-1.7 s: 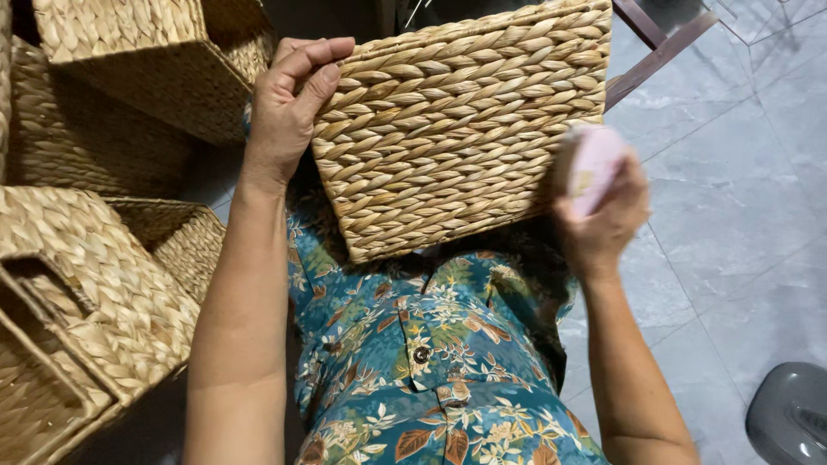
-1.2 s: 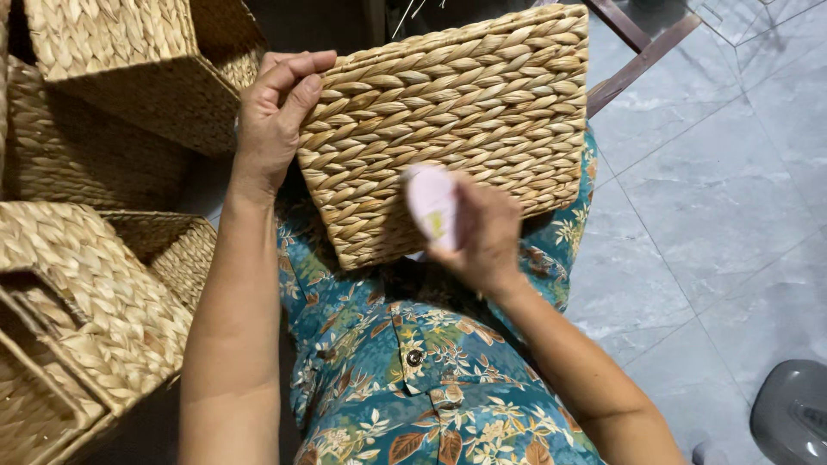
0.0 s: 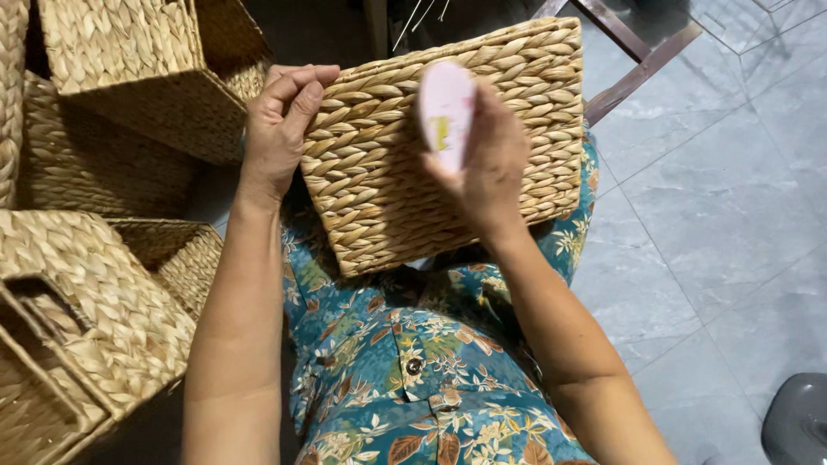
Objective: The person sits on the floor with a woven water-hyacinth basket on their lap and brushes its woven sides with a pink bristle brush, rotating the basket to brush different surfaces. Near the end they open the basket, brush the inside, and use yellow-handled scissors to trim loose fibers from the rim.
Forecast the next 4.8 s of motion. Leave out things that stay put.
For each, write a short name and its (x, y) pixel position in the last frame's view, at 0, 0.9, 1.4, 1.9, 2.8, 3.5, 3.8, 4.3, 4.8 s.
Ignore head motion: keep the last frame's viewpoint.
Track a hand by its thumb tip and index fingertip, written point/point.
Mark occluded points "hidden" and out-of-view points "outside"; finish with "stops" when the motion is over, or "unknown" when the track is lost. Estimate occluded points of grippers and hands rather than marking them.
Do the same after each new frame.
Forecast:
pink oval bristle brush: (446, 116) (341, 137) (471, 129) (454, 167) (479, 205) (491, 207) (566, 179) (564, 117) (496, 109)
left hand: (322, 86)/(335, 78) (217, 81)/(316, 39) (258, 72)/(333, 44) (270, 86)/(324, 53) (332, 90)/(336, 72) (319, 89)/(324, 78) (319, 88)/(325, 76) (315, 85)/(324, 76) (310, 87)/(320, 79)
right hand: (425, 155)/(486, 87) (344, 184)/(372, 106) (456, 167)/(503, 112) (446, 204)/(483, 145) (470, 232)/(510, 182) (469, 234)/(527, 184) (523, 203)/(598, 166) (533, 147)/(600, 93) (477, 147)/(536, 81)

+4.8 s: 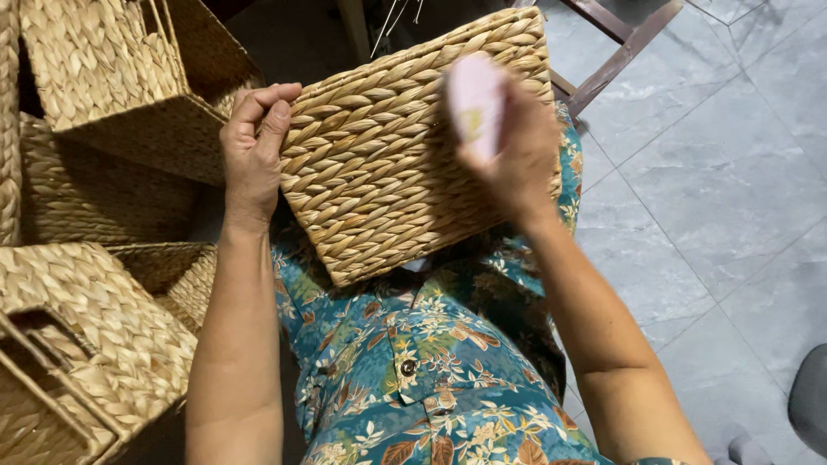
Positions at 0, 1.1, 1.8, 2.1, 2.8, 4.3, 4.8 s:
rectangular woven water-hyacinth basket: (420, 147) (425, 146) (437, 142) (429, 141) (414, 142) (444, 152) (445, 157)
pink oval bristle brush: (474, 106) (368, 128) (464, 160) (343, 254) (587, 162) (600, 214) (581, 190)
left hand: (288, 103)/(298, 94) (223, 101)/(302, 65) (266, 104)/(310, 81) (267, 105)/(292, 75) (231, 95)/(265, 66) (294, 87)/(338, 78) (296, 88)/(340, 88)
right hand: (460, 145)/(509, 74) (364, 164)/(395, 95) (450, 194)/(489, 131) (376, 286)/(363, 219) (589, 177)/(595, 140) (597, 229)/(615, 199) (543, 211)/(607, 176)

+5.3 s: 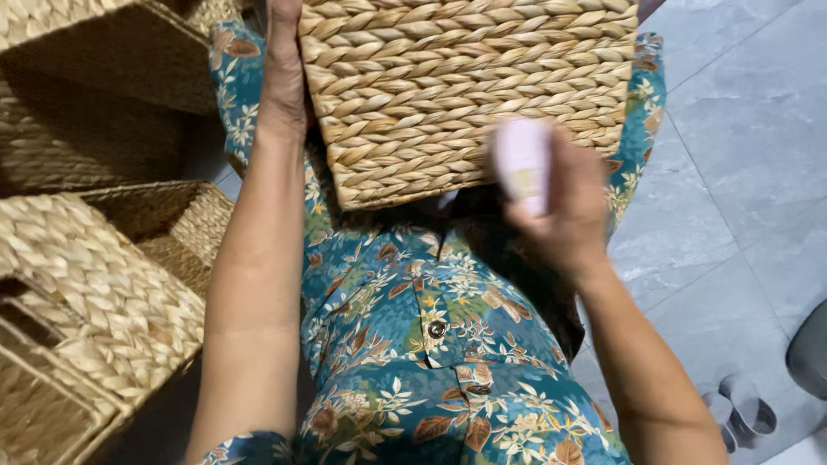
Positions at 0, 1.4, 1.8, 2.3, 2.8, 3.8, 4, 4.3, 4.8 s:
rectangular woven water-hyacinth basket: (468, 80) (470, 74) (478, 65) (472, 71) (466, 73) (480, 69) (480, 67) (477, 69) (473, 71)
pink oval bristle brush: (521, 165) (510, 146) (418, 159) (616, 113) (551, 128) (572, 109) (440, 122) (422, 90) (325, 91)
left hand: (281, 0)/outside outside outside (296, 1)/outside (289, 1)/outside outside outside outside outside
right hand: (508, 197)/(556, 123) (500, 182)/(546, 103) (425, 202)/(456, 117) (560, 144)/(652, 79) (526, 160)/(595, 86) (520, 142)/(607, 71) (423, 160)/(477, 72) (420, 132)/(463, 31) (344, 137)/(374, 33)

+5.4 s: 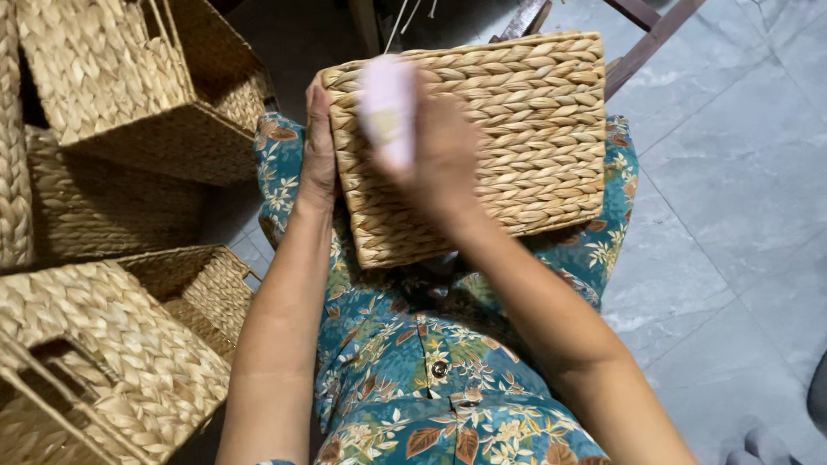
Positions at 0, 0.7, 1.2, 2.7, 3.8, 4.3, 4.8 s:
pink oval bristle brush: (388, 111) (541, 85) (554, 99) (535, 191) (460, 171) (595, 110) (379, 103)
left hand: (314, 82)/(352, 66) (317, 89)/(346, 70) (309, 94)/(340, 79) (308, 99)/(342, 72) (321, 91)/(344, 61) stops
right hand: (383, 146)/(432, 65) (503, 103)/(585, 46) (522, 128)/(591, 71) (512, 217)/(567, 162) (439, 206)/(492, 139) (545, 139)/(618, 85) (382, 145)/(419, 60)

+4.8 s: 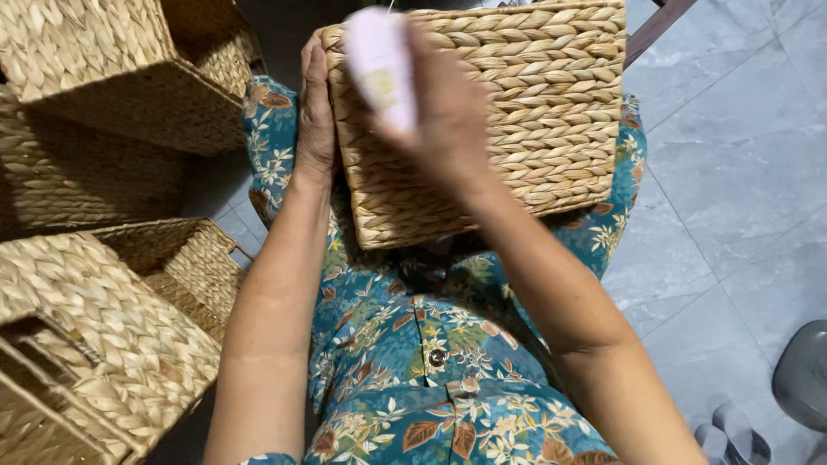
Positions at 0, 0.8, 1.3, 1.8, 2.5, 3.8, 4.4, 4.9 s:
rectangular woven water-hyacinth basket: (478, 123) (473, 131) (460, 114) (460, 111) (464, 143) (495, 120) (493, 125) (488, 124)
pink oval bristle brush: (380, 70) (643, 115) (630, 109) (631, 120) (648, 127) (406, 163) (501, 182) (536, 176)
left hand: (314, 47)/(346, 25) (300, 75)/(315, 30) (298, 50)/(353, 41) (281, 73)/(319, 31) (299, 113)/(258, 68) (341, 142)/(351, 147) (344, 162)/(355, 169) (342, 161)/(352, 170)
right hand: (381, 116)/(426, 22) (668, 106)/(633, 73) (662, 93)/(627, 72) (670, 117)/(630, 78) (672, 154)/(630, 106) (409, 200)/(440, 135) (486, 189)/(515, 193) (503, 190)/(535, 180)

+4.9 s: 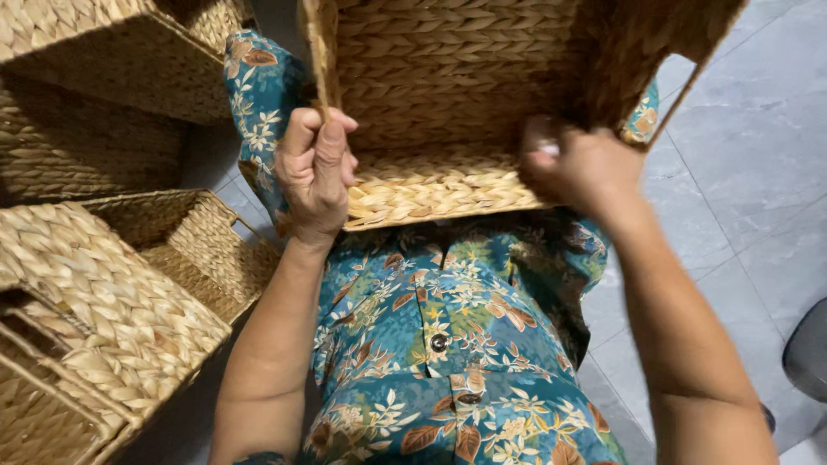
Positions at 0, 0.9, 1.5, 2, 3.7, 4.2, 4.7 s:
rectangular woven water-hyacinth basket: (494, 80) (490, 86) (481, 90) (490, 73) (447, 76) (475, 60) (471, 88)
yellow-handled scissors: hidden hidden hidden hidden outside outside (560, 225)
left hand: (334, 122)/(347, 133) (342, 111)/(329, 88) (344, 116)/(345, 93) (338, 123)/(344, 100) (342, 143)/(352, 125) (337, 135)/(347, 109) (339, 135)/(338, 103)
right hand: (509, 157)/(544, 146) (525, 148)/(544, 120) (429, 212)/(435, 202) (471, 166)/(466, 166) outside outside (594, 265)/(567, 202)

